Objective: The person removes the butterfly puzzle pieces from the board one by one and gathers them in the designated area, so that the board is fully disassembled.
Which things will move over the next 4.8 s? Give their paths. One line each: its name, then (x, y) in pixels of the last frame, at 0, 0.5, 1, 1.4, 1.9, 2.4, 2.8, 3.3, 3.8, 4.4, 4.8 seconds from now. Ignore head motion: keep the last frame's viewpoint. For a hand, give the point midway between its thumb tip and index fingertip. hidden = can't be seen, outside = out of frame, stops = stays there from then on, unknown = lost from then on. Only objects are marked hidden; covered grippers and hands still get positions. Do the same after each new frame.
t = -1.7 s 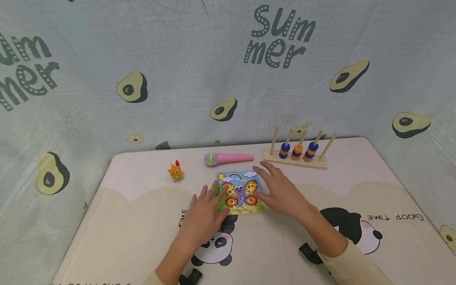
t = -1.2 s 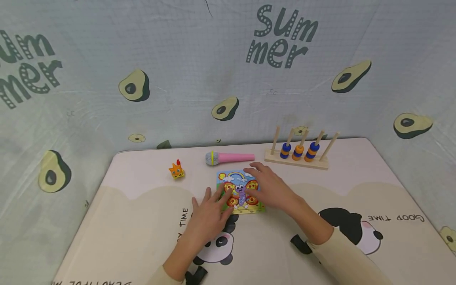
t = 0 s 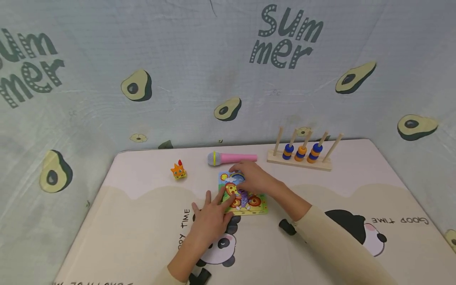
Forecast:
sun puzzle piece: (227, 178) (227, 178) (227, 179) (227, 179) (227, 179) (228, 178) (228, 178) (234, 176) (243, 176) (258, 175) (266, 175)
right hand: (230, 180) (227, 180) (226, 180) (226, 181) (226, 180) (225, 181) (226, 180) (231, 179) (240, 178) (256, 177) (264, 176)

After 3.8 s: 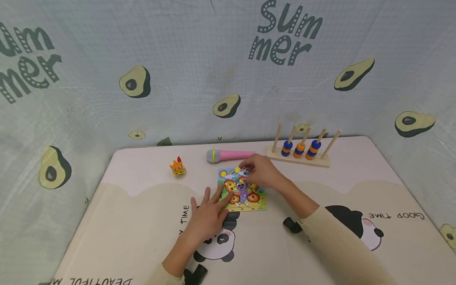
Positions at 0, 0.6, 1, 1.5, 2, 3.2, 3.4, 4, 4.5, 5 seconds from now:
sun puzzle piece: (242, 173) (257, 171) (265, 171) (270, 172) (271, 173) (271, 173) (271, 173) (267, 170) hidden hidden
right hand: (239, 175) (255, 174) (263, 172) (269, 172) (270, 173) (271, 173) (270, 172) (255, 171) (241, 174) (237, 175)

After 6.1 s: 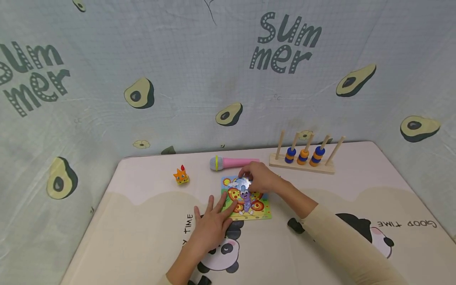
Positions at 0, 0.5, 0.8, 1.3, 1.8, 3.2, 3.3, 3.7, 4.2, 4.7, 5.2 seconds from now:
rainbow puzzle piece: (243, 183) (242, 183) (241, 184) (241, 183) (253, 181) (292, 180) (292, 180) (293, 180) stops
right hand: (240, 185) (240, 185) (238, 185) (238, 186) (251, 183) (292, 181) (292, 181) (292, 180) (292, 180) (286, 178) (263, 180)

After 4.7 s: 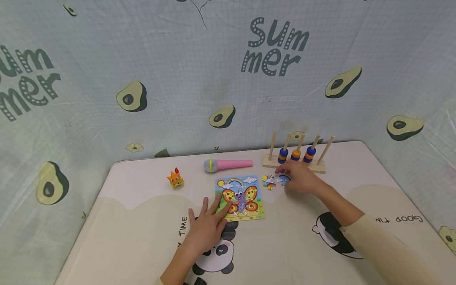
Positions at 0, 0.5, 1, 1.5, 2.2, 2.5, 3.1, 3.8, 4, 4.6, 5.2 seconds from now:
cloud puzzle piece: (250, 182) (250, 182) (250, 182) (250, 182) (250, 182) (250, 182) (256, 182) (272, 183) (279, 182) (295, 181) (302, 181)
right hand: (279, 179) (257, 181) (247, 184) (246, 184) (245, 185) (245, 185) (252, 182) (270, 182) (277, 182) (292, 180) (299, 181)

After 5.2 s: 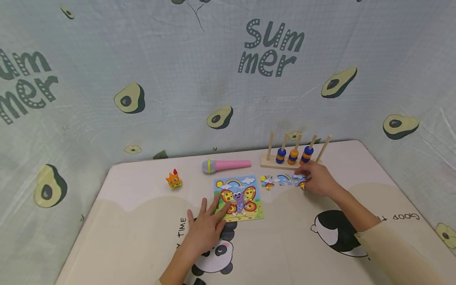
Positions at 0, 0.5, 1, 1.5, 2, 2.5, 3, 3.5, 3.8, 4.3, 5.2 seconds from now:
right hand: (297, 180) (298, 178) (298, 179) (298, 178) (280, 177) (252, 182) (230, 191) (221, 198) stops

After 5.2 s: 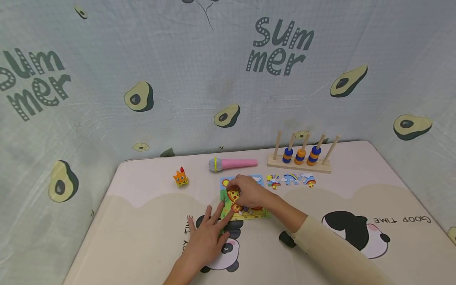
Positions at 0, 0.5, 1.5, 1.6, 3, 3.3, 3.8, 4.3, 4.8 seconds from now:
butterfly wing puzzle piece: (230, 195) (230, 195) (230, 195) (230, 195) (261, 192) (267, 192) (275, 192) stops
right hand: (228, 197) (228, 198) (226, 198) (226, 198) (256, 194) (262, 194) (270, 195) (274, 195) (274, 196)

